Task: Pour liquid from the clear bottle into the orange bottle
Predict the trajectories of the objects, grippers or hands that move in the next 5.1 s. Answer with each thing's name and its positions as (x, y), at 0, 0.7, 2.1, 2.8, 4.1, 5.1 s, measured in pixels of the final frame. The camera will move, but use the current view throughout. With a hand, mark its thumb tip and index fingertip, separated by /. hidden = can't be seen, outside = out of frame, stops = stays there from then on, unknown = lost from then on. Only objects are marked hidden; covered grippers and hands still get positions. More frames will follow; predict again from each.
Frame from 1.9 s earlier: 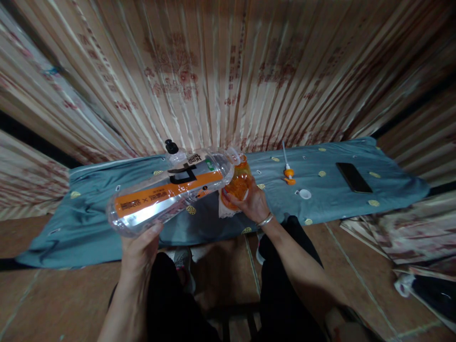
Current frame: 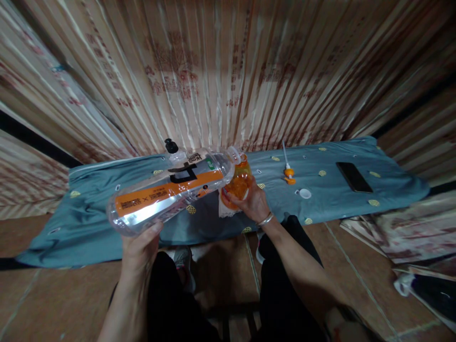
clear plastic bottle with orange label: (173, 193) (175, 192) (182, 187) (179, 187) stops
left hand: (165, 217)/(151, 201) (165, 217)/(151, 198) (166, 214)/(156, 197) (160, 212)/(152, 198) (154, 212)/(143, 205) (155, 213)/(146, 199)
right hand: (226, 194)/(240, 175) (227, 194)/(240, 174) (224, 192)/(236, 173) (224, 192)/(236, 173) (226, 194)/(234, 165) (229, 196)/(239, 159)

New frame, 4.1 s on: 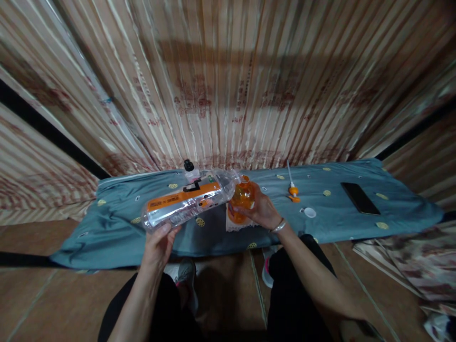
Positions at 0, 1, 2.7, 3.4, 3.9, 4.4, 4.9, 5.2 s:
left hand: (174, 221)/(164, 215) (175, 222)/(167, 210) (177, 223)/(166, 203) (177, 224)/(166, 205) (176, 223)/(165, 204) (175, 224)/(165, 210) (175, 224)/(168, 209) (176, 226)/(167, 206)
right hand: (234, 208)/(242, 182) (236, 210)/(246, 178) (304, 203)/(286, 199) (234, 220)/(237, 199) (230, 214)/(235, 199) stops

